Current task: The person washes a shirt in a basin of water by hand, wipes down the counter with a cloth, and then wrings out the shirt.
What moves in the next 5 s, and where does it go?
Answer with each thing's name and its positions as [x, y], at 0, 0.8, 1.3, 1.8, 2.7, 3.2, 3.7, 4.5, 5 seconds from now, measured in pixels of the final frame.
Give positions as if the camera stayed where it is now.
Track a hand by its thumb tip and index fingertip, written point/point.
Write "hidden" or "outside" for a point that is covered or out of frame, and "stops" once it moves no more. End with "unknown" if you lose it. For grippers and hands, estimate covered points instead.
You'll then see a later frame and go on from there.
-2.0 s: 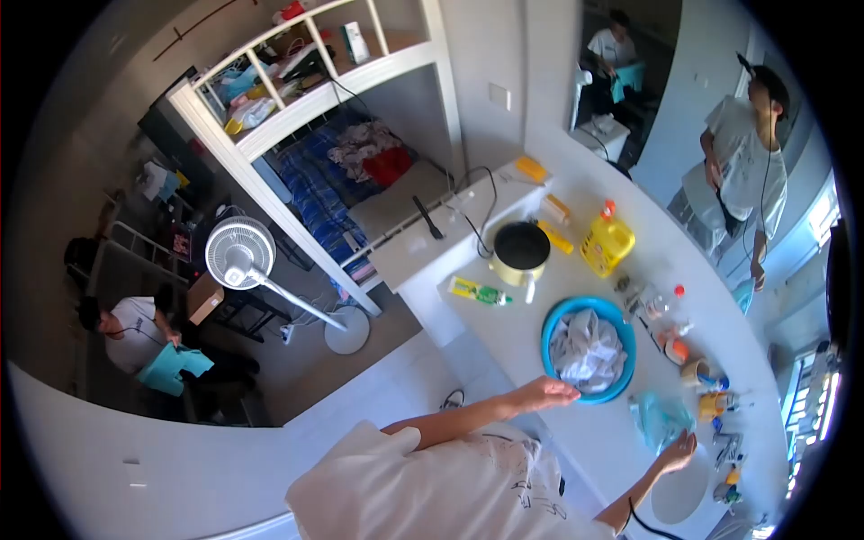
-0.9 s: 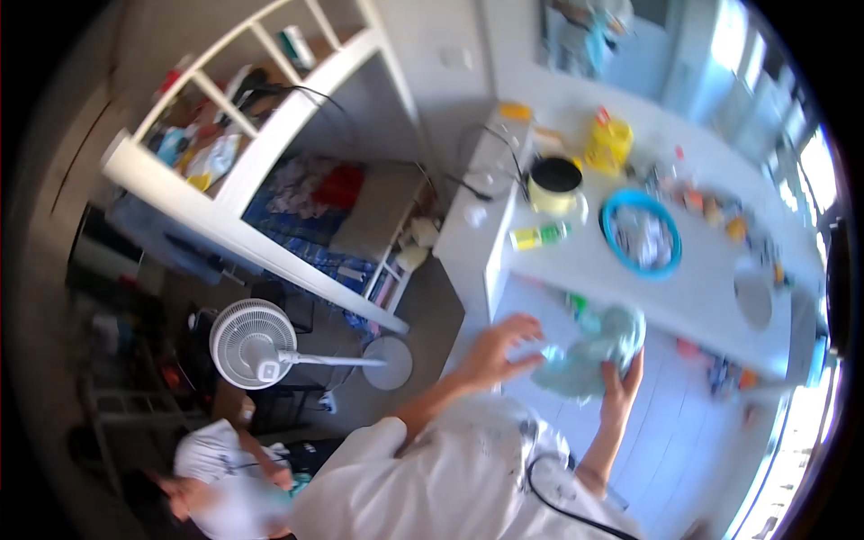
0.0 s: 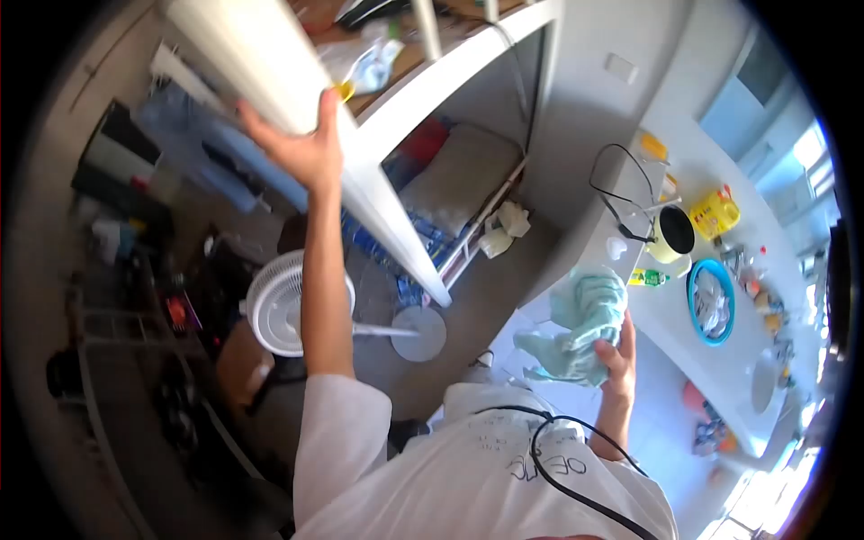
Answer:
light blue cloth: [582, 324] [570, 349] [555, 340] [555, 346] [546, 362] stops
black smartphone: hidden hidden [210, 120] [201, 148] [220, 156] [222, 149] [221, 147] [226, 135] [229, 134]
left hand: [331, 95]/[248, 98] [263, 91]/[258, 81] [184, 117]/[213, 97] [178, 154]/[200, 122] [197, 155]/[222, 139] [225, 162]/[220, 136] [212, 155]/[219, 132] [208, 145]/[229, 120] [241, 143]/[235, 122]
right hand: [600, 349]/[606, 300] [581, 369]/[590, 321] [575, 354]/[580, 311] [573, 360]/[581, 317] [561, 375]/[572, 335] [559, 376]/[571, 335] [559, 374]/[571, 335] stops

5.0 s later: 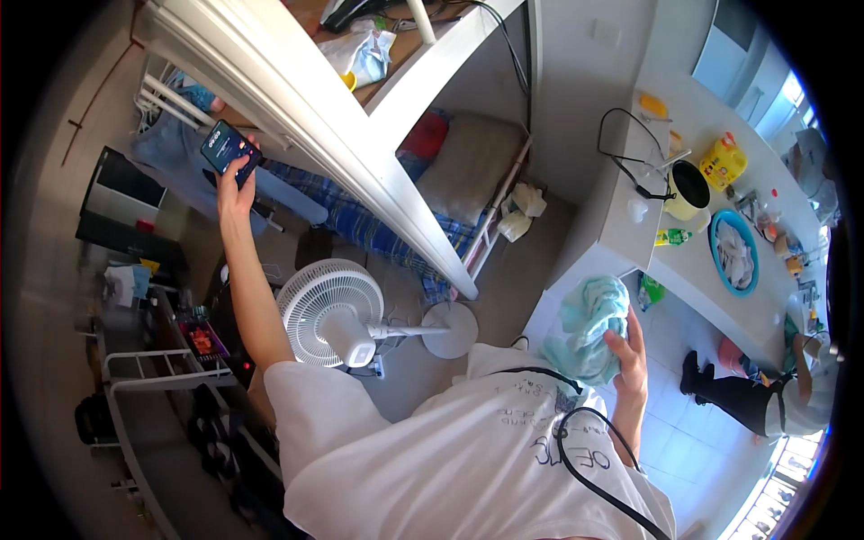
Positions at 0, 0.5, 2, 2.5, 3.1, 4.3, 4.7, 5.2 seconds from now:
black smartphone: [231, 151] [230, 163] [228, 144] [227, 148] [227, 144] [233, 140] [233, 134] [232, 133]
left hand: [245, 158]/[236, 139] [211, 171]/[225, 146] [229, 153]/[233, 132] [197, 162]/[221, 126] [196, 153]/[218, 119] [216, 150]/[228, 127] [218, 150]/[228, 126] [234, 149]/[224, 124]

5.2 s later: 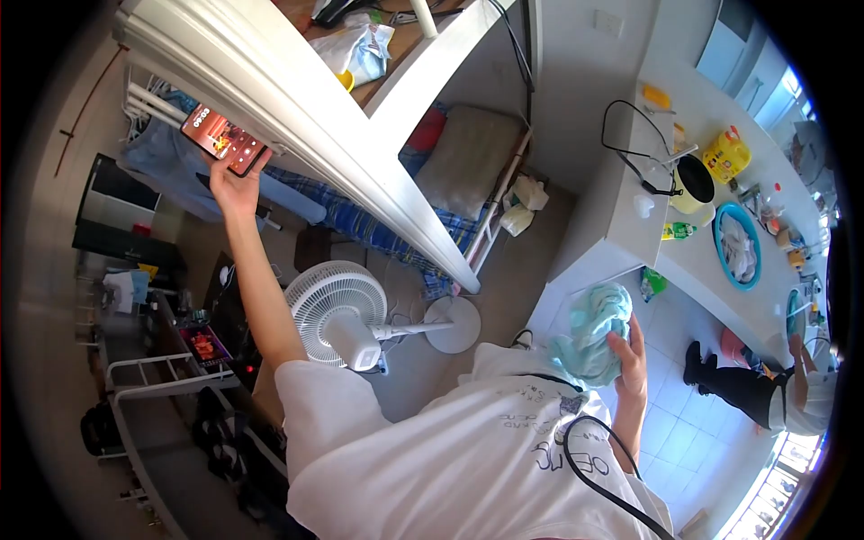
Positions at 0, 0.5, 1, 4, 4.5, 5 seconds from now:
light blue cloth: [594, 335] [595, 336] [599, 336] hidden [801, 279] [801, 279]
black smartphone: [223, 139] [224, 138] [201, 134] hidden hidden hidden
left hand: [226, 156]/[214, 130] [235, 153]/[220, 130] [182, 132]/[202, 108] unknown

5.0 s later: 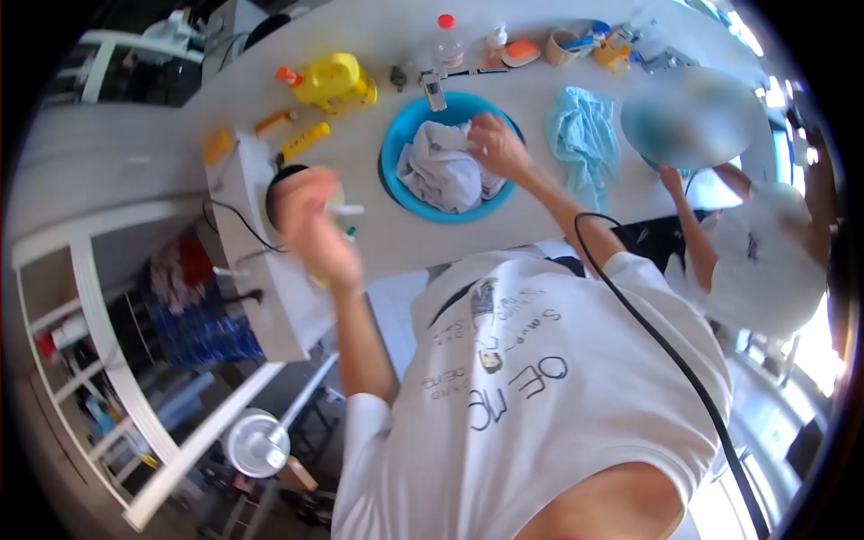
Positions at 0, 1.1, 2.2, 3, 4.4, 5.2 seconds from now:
white shirt: [445, 166] [420, 94] [450, 102] [413, 152] [404, 163] [403, 133]
left hand: [318, 227]/[329, 197] [259, 22]/[288, 18] [289, 107]/[354, 60] [402, 181]/[372, 124] [394, 156]/[317, 111] [416, 154]/[350, 108]
right hand: [474, 151]/[468, 140] [523, 46]/[519, 36] outside [490, 140]/[478, 108] [486, 149]/[466, 108] [469, 131]/[488, 82]

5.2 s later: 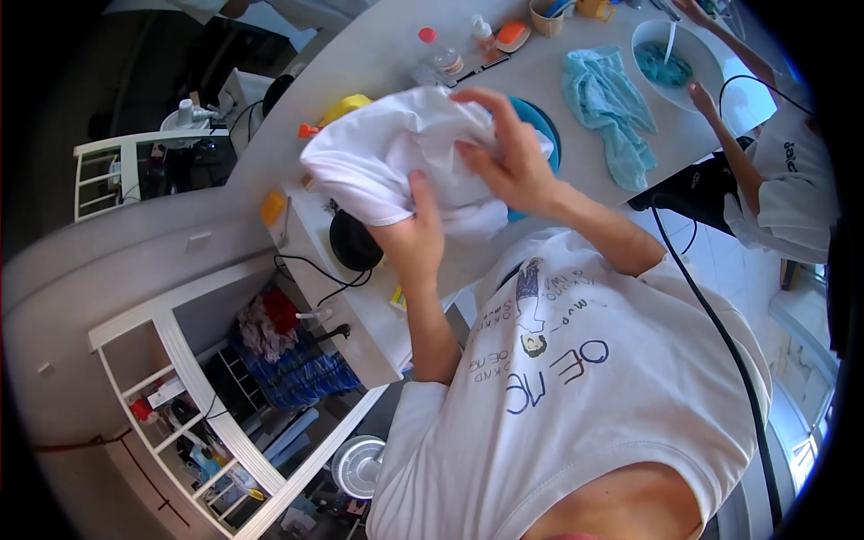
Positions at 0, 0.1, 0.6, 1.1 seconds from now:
white shirt: [419, 159] [445, 161] [441, 166] [431, 188]
left hand: [431, 178]/[359, 157] [462, 180]/[404, 150] [458, 198]/[414, 171] [413, 217]/[350, 195]
right hand: [466, 143]/[461, 93] [451, 143]/[440, 101] [455, 145]/[445, 85] [488, 134]/[462, 97]

